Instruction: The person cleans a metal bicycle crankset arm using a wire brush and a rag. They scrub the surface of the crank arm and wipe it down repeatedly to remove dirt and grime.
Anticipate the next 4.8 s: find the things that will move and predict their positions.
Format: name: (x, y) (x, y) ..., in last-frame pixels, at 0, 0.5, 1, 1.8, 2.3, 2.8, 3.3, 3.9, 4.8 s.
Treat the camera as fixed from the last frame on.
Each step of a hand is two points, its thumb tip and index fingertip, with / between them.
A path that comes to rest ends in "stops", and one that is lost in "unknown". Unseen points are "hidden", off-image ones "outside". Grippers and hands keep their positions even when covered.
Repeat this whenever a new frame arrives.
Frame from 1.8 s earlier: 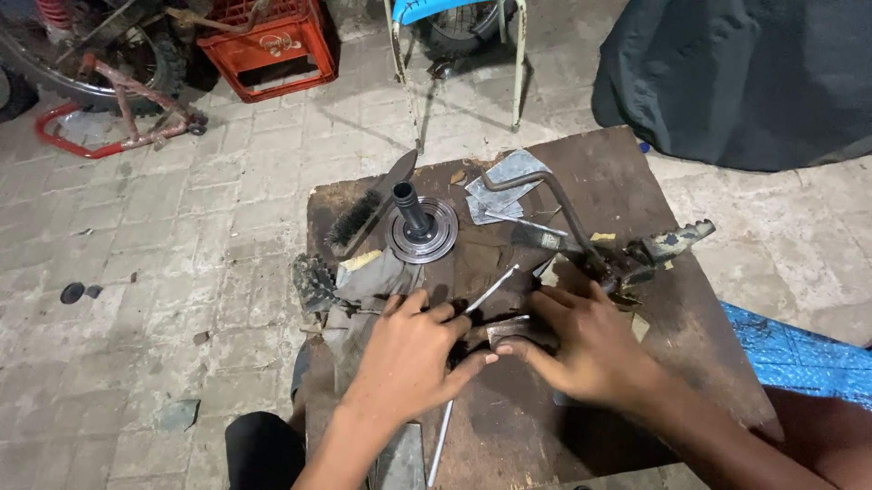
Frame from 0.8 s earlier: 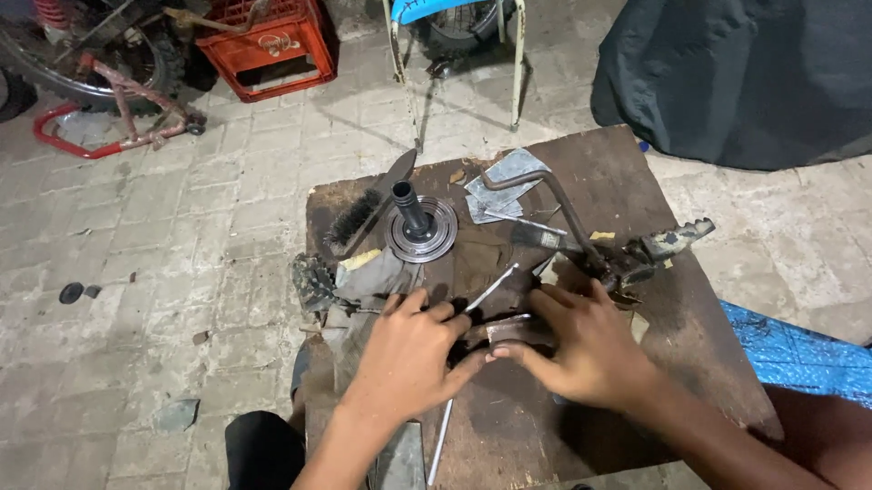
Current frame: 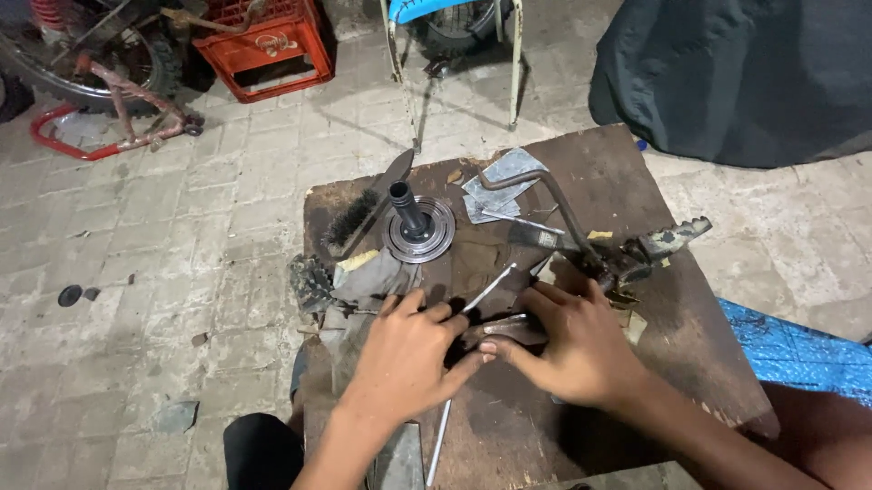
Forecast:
right hand: (489, 349)/(520, 323) (506, 355)/(509, 328) (518, 343)/(520, 320) (513, 337)/(514, 335) (513, 345)/(517, 335) (499, 341)/(506, 329) (535, 348)/(525, 312) (517, 342)/(522, 305) (536, 344)/(525, 320)

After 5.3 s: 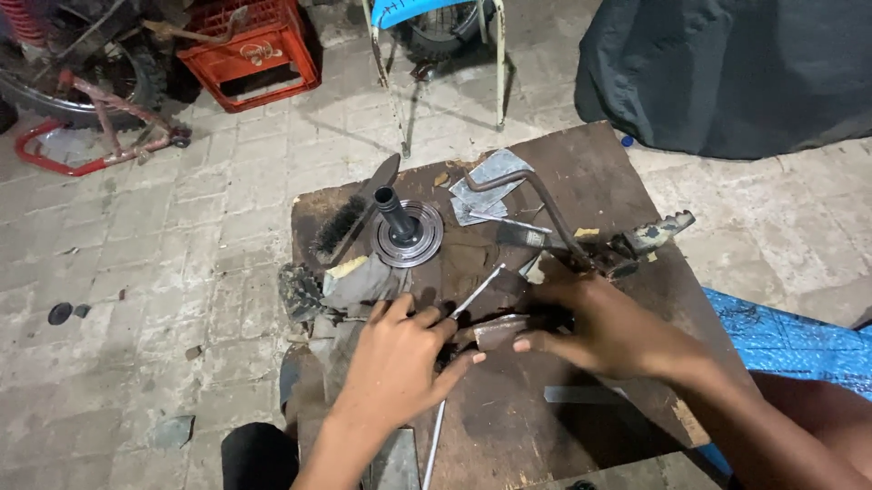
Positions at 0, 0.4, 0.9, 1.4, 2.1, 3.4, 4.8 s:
left hand: (480, 356)/(451, 333) (484, 355)/(452, 333) (484, 355)/(450, 333) (481, 355)/(448, 335) (461, 347)/(451, 335) (465, 349)/(454, 330) (497, 349)/(451, 339)
right hand: (519, 346)/(513, 306) (523, 333)/(514, 324) (552, 315)/(532, 309) (530, 366)/(504, 338) (541, 360)/(521, 338) (528, 382)/(499, 345) (521, 357)/(521, 334)

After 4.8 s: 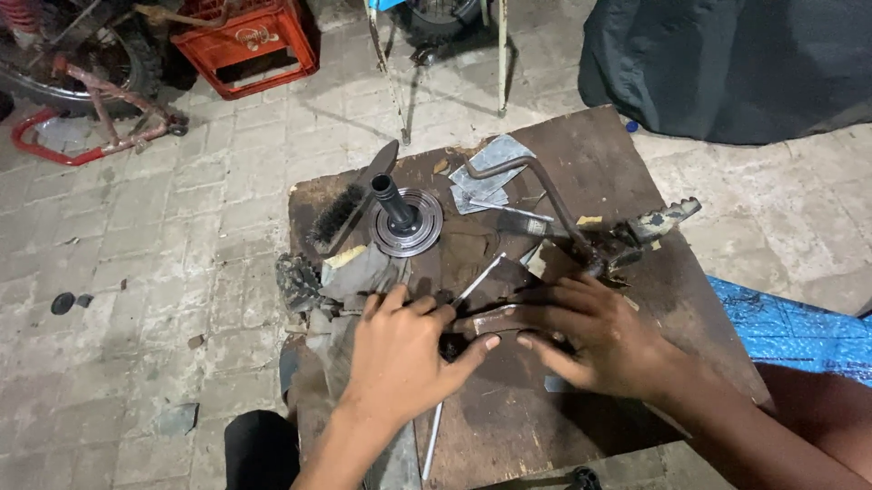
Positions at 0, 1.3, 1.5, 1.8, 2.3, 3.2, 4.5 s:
left hand: (495, 341)/(449, 330) (488, 339)/(453, 327) (505, 340)/(455, 321) (513, 338)/(457, 329) (499, 334)/(458, 333) (508, 341)/(450, 331) (501, 344)/(451, 322)
right hand: (520, 348)/(520, 324) (512, 340)/(511, 309) (517, 343)/(517, 309) (528, 348)/(513, 305) (529, 346)/(526, 318) stops

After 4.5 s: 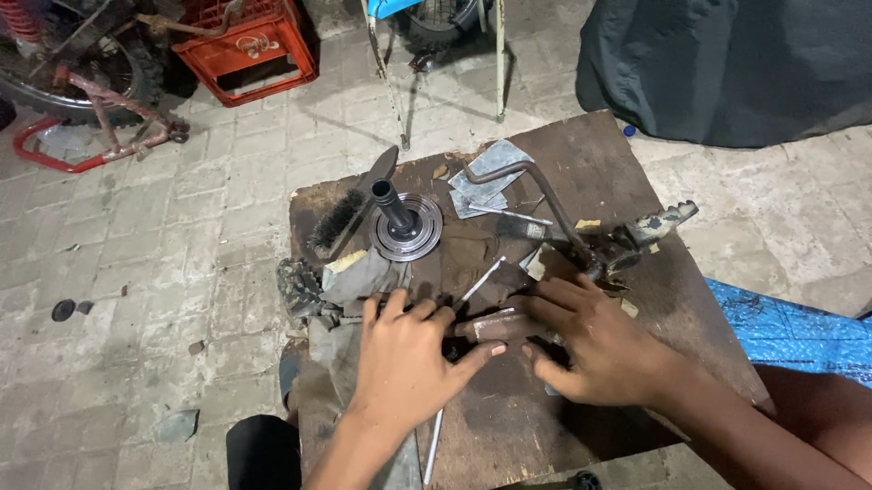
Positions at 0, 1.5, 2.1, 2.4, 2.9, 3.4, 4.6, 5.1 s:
left hand: (500, 347)/(450, 326) (503, 326)/(450, 336) (468, 327)/(449, 339) (463, 328)/(454, 331) (463, 334)/(449, 328) (465, 329)/(448, 328) (454, 348)/(442, 341) (416, 353)/(426, 330)
right hand: (525, 351)/(525, 321) (525, 352)/(518, 319) (536, 362)/(500, 337) (524, 365)/(488, 335) (535, 357)/(519, 332) (536, 355)/(522, 343) (533, 347)/(519, 325) (522, 343)/(516, 323)

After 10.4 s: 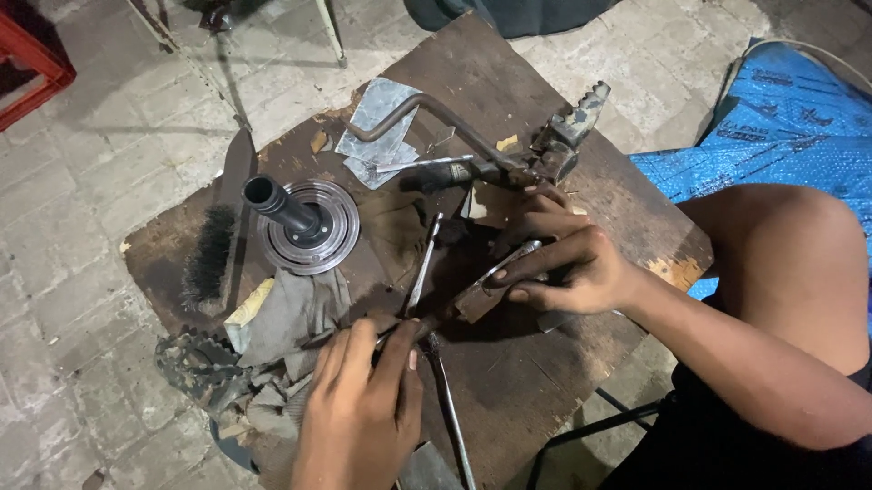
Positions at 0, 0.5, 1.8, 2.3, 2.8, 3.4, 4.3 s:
left hand: (411, 357)/(412, 320) (409, 357)/(411, 319) (417, 356)/(409, 311) (430, 361)/(410, 291) (431, 363)/(396, 308) (429, 359)/(399, 295) (415, 362)/(374, 299)
right hand: (513, 302)/(497, 282) (513, 301)/(498, 280) (511, 293)/(489, 283) (508, 294)/(492, 281) (507, 295)/(496, 289) (503, 291)/(491, 284) (492, 303)/(479, 290)

